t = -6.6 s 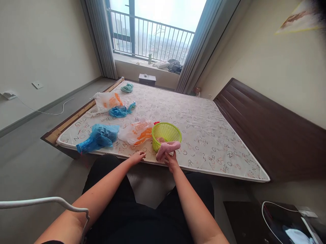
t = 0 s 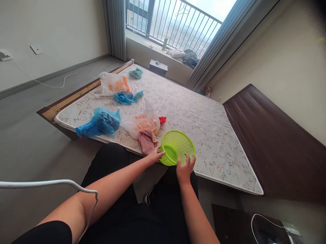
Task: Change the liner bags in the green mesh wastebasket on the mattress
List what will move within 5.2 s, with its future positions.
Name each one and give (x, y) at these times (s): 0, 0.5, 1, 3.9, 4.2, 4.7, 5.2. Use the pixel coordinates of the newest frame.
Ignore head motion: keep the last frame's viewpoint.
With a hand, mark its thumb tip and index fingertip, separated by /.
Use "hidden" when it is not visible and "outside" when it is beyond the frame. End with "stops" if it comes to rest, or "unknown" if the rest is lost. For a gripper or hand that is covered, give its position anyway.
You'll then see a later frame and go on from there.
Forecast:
green mesh wastebasket: (178, 148) (174, 143) (170, 141) (177, 144) (177, 144) (173, 140) (176, 141)
white plastic bag with orange print: (141, 122) (141, 122) (141, 122) (176, 131) (176, 132) (177, 134) (180, 137)
left hand: (167, 152)/(161, 147) (160, 152)/(158, 148) (143, 139)/(145, 136) (165, 145)/(169, 144) (166, 152)/(171, 147) (164, 148)/(166, 148) (166, 145)/(172, 144)
right hand: (179, 158)/(185, 154) (179, 153)/(183, 148) (177, 152)/(179, 144) (175, 152)/(175, 145) (176, 147)/(176, 145) (180, 141)/(178, 140) unknown

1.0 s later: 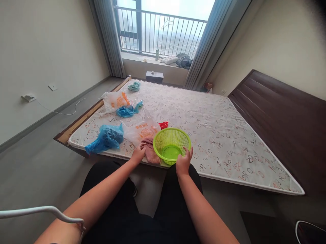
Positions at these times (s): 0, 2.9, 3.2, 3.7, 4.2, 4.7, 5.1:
green mesh wastebasket: (172, 145) (181, 147) (181, 147) (175, 144) stops
white plastic bag with orange print: (143, 131) (176, 134) (176, 135) (177, 138) (178, 140) (182, 143) (181, 148)
left hand: (145, 148)/(148, 145) (167, 151)/(171, 149) (169, 158)/(173, 151) (167, 154)/(169, 153) (166, 151)/(172, 148) (170, 160)/(170, 152) (159, 154)/(161, 152)
right hand: (181, 155)/(183, 148) (179, 156)/(177, 148) (180, 151)/(180, 149) (182, 143)/(181, 143) unknown

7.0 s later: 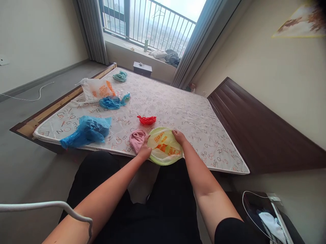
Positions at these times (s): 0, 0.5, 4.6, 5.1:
green mesh wastebasket: (165, 146) (162, 147) (170, 161) (171, 162)
white plastic bag with orange print: (165, 146) (162, 147) (170, 159) (168, 160)
left hand: (150, 149)/(150, 135) (151, 143)/(147, 134) (158, 156)/(160, 147) (157, 156)/(159, 147)
right hand: (172, 131)/(170, 133) (175, 149)/(174, 146) unknown

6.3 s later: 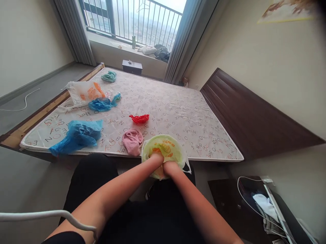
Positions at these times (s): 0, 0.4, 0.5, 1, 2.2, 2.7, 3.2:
green mesh wastebasket: (163, 156) (160, 160) (159, 161) (161, 156) (149, 141) (145, 138) (143, 140)
white plastic bag with orange print: (163, 154) (160, 159) (159, 160) (161, 157) (149, 141) (144, 138) (143, 140)

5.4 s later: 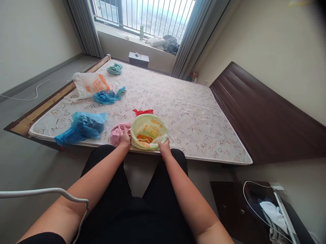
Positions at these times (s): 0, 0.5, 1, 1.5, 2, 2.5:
green mesh wastebasket: (149, 132) (147, 136) (148, 140) stops
white plastic bag with orange print: (149, 134) (147, 138) (148, 141) stops
right hand: (159, 141)/(164, 136) (173, 136)/(169, 138) (170, 135)/(167, 136) (171, 136)/(171, 138) (165, 136)/(164, 134) (163, 140)/(165, 135)

